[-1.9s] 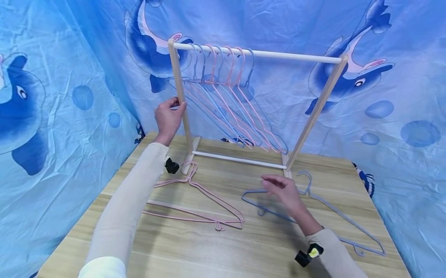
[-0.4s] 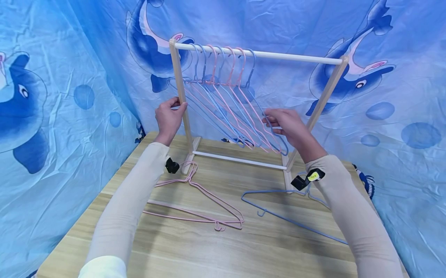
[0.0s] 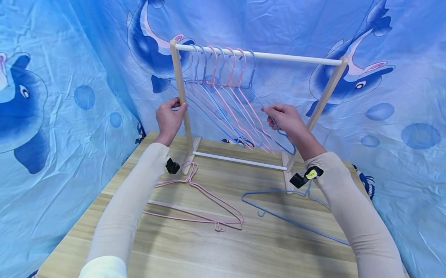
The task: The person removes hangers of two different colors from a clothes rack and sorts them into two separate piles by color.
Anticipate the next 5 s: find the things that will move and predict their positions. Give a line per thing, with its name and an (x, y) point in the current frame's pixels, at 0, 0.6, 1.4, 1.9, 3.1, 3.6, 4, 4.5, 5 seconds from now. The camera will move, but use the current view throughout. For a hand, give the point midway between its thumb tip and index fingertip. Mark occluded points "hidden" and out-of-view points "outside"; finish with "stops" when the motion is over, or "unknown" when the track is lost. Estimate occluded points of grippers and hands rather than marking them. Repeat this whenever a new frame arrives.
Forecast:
blue wire hanger: (256, 109) (265, 103) (288, 116) (303, 133) (330, 182) (313, 203) (310, 208) stops
right hand: (260, 108) (271, 102) (298, 121) (316, 137) (347, 182) (334, 201) (331, 208) (330, 214) (327, 215)

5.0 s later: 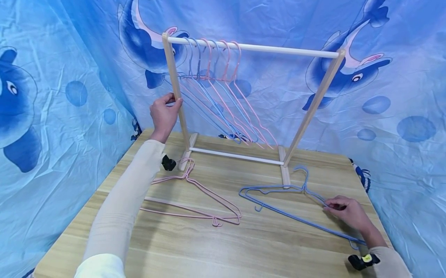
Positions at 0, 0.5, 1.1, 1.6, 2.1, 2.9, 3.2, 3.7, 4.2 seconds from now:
pink wire hanger: (240, 103) (240, 103) (240, 103) (240, 103) (242, 104) (249, 96) (257, 98) (270, 110) (274, 129)
right hand: (324, 209) (323, 202) (305, 146) (270, 117) (249, 108) (257, 100) (268, 102) (282, 118) (288, 135)

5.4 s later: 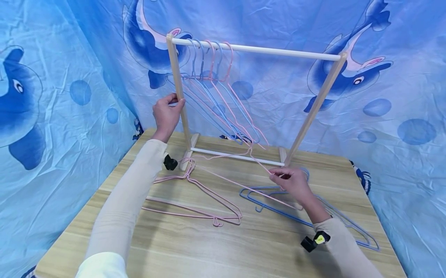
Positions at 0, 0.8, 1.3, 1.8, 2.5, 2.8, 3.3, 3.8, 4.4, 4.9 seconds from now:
pink wire hanger: (247, 173) (215, 186) (198, 190) (190, 193) stops
right hand: (266, 175) (231, 185) (212, 189) (203, 192) (204, 196) (204, 197) (225, 178) (257, 161) (268, 127) (251, 110)

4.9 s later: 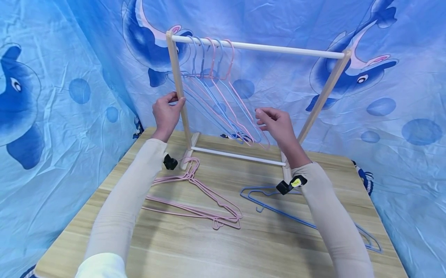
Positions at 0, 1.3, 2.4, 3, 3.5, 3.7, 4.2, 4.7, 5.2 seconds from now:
pink wire hanger: (235, 101) (240, 94) (268, 118) (266, 148) (254, 167) (246, 176) (226, 184) (204, 189) (192, 192)
right hand: (253, 109) (252, 104) (284, 128) (286, 153) (274, 173) (266, 179) (246, 185) (222, 189) (210, 191)

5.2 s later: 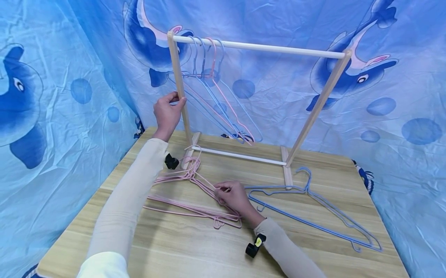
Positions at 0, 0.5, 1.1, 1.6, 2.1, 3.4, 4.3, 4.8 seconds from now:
right hand: (210, 191) (209, 194) (209, 197) (212, 196) (240, 180) (249, 114) (237, 105) (242, 100)

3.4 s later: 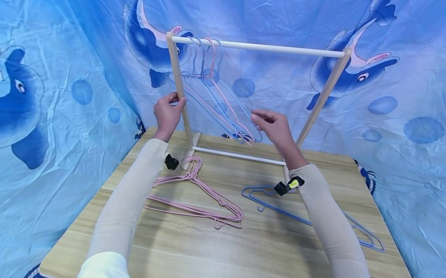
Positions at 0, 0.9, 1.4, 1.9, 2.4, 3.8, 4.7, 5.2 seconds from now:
light blue wire hanger: (226, 100) (227, 99) (230, 93) (242, 93) (262, 111) (304, 171) (311, 192) (311, 193)
right hand: (248, 113) (236, 104) (242, 99) (258, 102) (280, 117) (327, 175) (335, 197) (336, 199)

